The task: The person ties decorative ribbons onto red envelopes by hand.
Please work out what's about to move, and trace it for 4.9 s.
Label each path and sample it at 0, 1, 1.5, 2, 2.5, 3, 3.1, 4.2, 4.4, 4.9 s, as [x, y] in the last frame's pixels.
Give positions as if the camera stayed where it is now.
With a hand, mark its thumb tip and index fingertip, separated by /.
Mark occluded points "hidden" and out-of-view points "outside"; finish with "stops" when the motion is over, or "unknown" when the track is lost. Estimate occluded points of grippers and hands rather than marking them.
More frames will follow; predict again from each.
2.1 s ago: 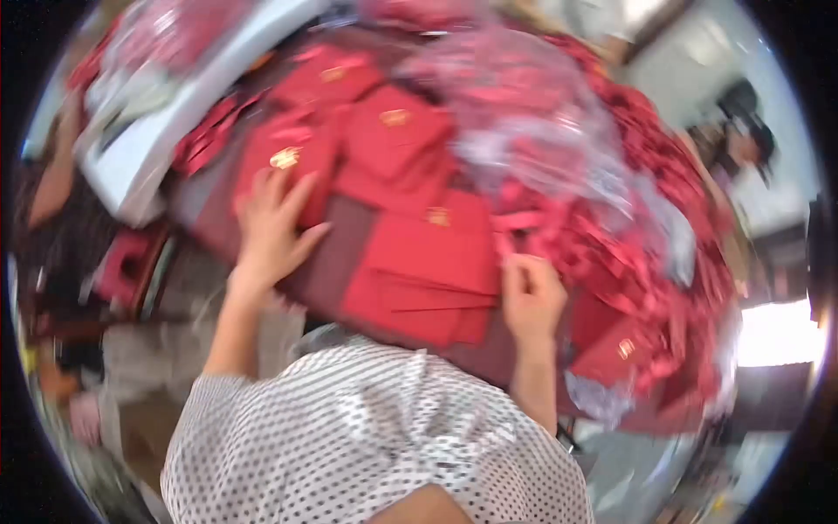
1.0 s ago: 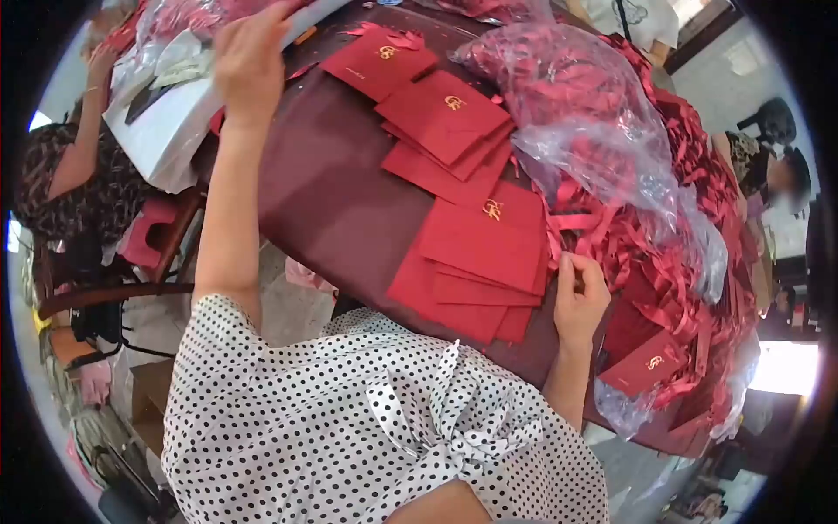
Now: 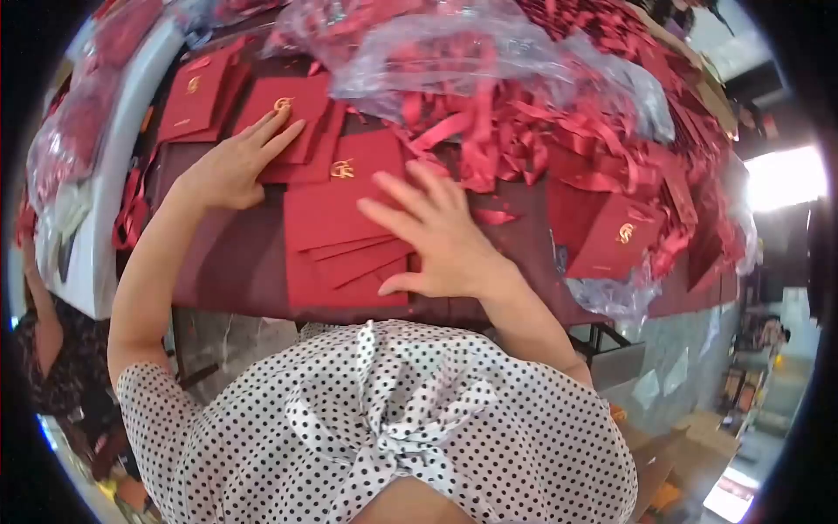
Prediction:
stack of flat red gift bags: [291, 124] [347, 176] [317, 213] [354, 119] stops
fanned stack of flat red gift bags: [347, 242] [474, 224] [411, 216] [352, 202] [276, 248] stops
red gift bag with gold logo: [343, 194] [467, 216] [387, 215] [314, 190] [316, 219] [322, 230] [321, 231] [407, 200] [387, 234] [403, 262]
red satin ribbon: [492, 216] [492, 216] [492, 216] [492, 216] [488, 208] [667, 286] [662, 294] [530, 276] [471, 298] [442, 306]
left hand: [269, 174]/[322, 105] [364, 289]/[385, 197] [369, 268]/[358, 161] [265, 178]/[273, 130] [388, 219]/[404, 152] [371, 192]/[372, 162] [372, 193]/[374, 165] [370, 178]/[358, 168] [361, 170]/[361, 166] [343, 180]/[359, 171]
right hand: [411, 270]/[408, 188] [490, 277]/[496, 231] [558, 227]/[533, 223] [416, 240]/[437, 210] [514, 246]/[523, 231] [722, 302]/[714, 280] [734, 310]/[719, 280] [398, 190]/[404, 189] [405, 184]/[401, 177] [369, 210]/[364, 199]

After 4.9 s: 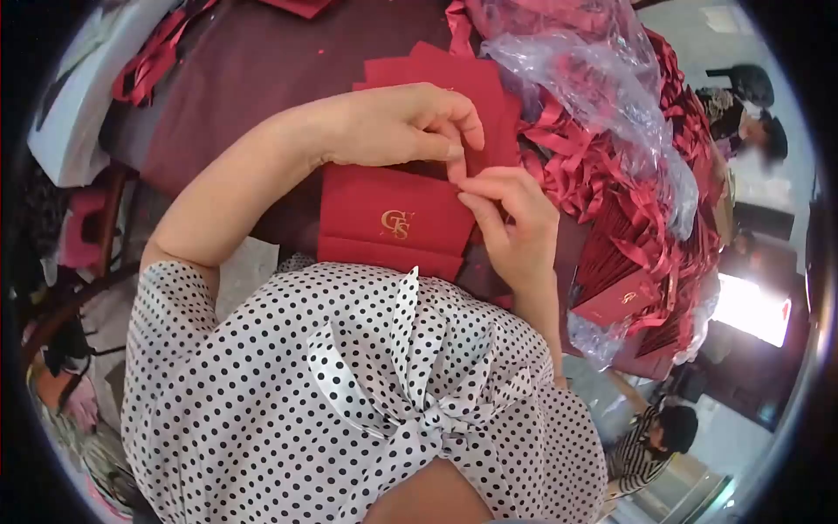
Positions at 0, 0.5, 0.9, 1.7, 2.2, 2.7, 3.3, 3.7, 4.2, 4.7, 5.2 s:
red gift bag with gold logo: [395, 223] [419, 222] [433, 201] [438, 207] [437, 211] [442, 212] [445, 226] [445, 207] [448, 205] [463, 186] [465, 183]
red satin ribbon: [503, 301] [510, 292] [522, 258] [511, 285] [502, 294] [508, 294] [522, 289] [506, 175] [505, 179] [511, 182] [522, 193]
left hand: [458, 145]/[472, 143] [442, 183]/[431, 170] [462, 155]/[452, 157] [465, 148]/[459, 156] [468, 152]/[448, 152] [473, 157]/[460, 166] [458, 172]/[473, 161] [425, 104]/[438, 95] [440, 154]/[440, 126] [454, 146]/[422, 124] [454, 143]/[426, 122]
right hand: [467, 186]/[469, 174] [483, 186]/[483, 174] [492, 147]/[494, 136] [505, 172]/[507, 157] [486, 182]/[490, 172] [496, 174]/[501, 169] [494, 181]/[503, 163] [497, 181]/[506, 154] [498, 184]/[509, 155] [541, 244]/[538, 228] [494, 296]/[491, 275]

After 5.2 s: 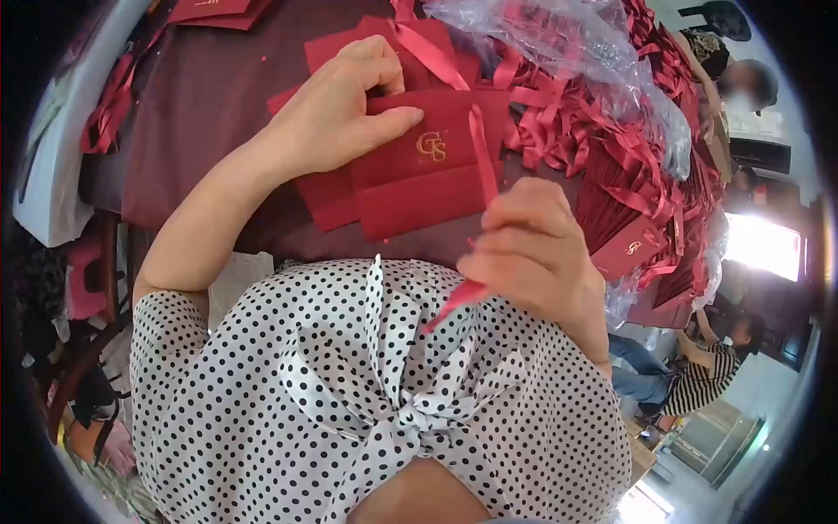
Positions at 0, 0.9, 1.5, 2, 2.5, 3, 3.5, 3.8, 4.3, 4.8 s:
red gift bag with gold logo: [426, 157] [436, 179] [459, 175] [452, 182] [448, 199] [450, 251] [503, 270] [450, 212] [411, 187] [417, 165]
red satin ribbon: [483, 157] [448, 93] [464, 96] [466, 100] [460, 101] [444, 163] [484, 189] [462, 143] [442, 53] [445, 45]
left hand: [408, 117]/[375, 100] [425, 105]/[407, 117] [427, 118]/[421, 134] [430, 125]/[410, 133] [438, 150]/[421, 151] [425, 154]/[425, 148] [447, 148]/[491, 113] [439, 121]/[419, 95] [410, 77]/[397, 91] [396, 74]/[391, 80]
right hand: [471, 273]/[462, 251] [447, 143]/[452, 132] [463, 143]/[468, 121] [449, 157]/[457, 151] [433, 160]/[450, 140] [447, 218]/[471, 196] [616, 293]/[610, 204] [522, 94]/[477, 93] [566, 121]/[568, 119] [507, 103]/[499, 90]

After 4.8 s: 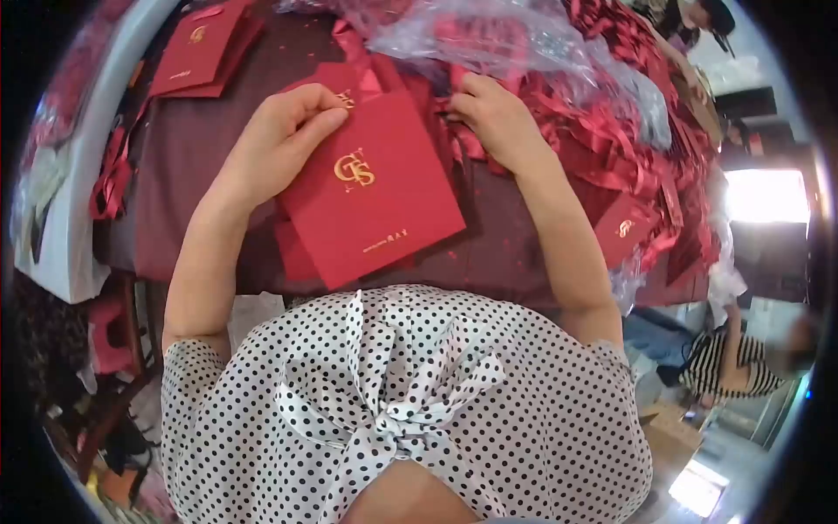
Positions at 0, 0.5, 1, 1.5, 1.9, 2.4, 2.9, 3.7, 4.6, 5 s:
red gift bag with gold logo: [369, 190] [340, 207] [375, 228] [355, 223] [378, 237] [379, 241] [379, 238] [374, 251] [375, 252] [387, 252]
red satin ribbon: [365, 76] [351, 92] [386, 122] [351, 104] [376, 128] [375, 131] [376, 131] [376, 143] [370, 141] [387, 147]
red satin ribbon: [461, 124] [446, 99] [422, 121] [390, 88] [426, 135] [429, 136] [433, 138] [428, 161] [423, 199] [394, 182]
left hand: [328, 115]/[329, 120] [326, 135]/[324, 136] [346, 159]/[346, 151] [386, 186]/[390, 190] [392, 179]/[382, 190] [389, 184]/[382, 185] [383, 182]/[391, 182] [393, 187]/[372, 201] [379, 184]/[388, 183] [363, 183]/[365, 174]
right hand: [451, 109]/[440, 99] [460, 108]/[456, 97] [398, 156]/[403, 146] [409, 180]/[413, 170] [431, 198]/[433, 189] [417, 201]/[427, 197] [420, 195]/[434, 192] [416, 212]/[428, 207] [400, 207]/[408, 180] [421, 219]/[433, 191]

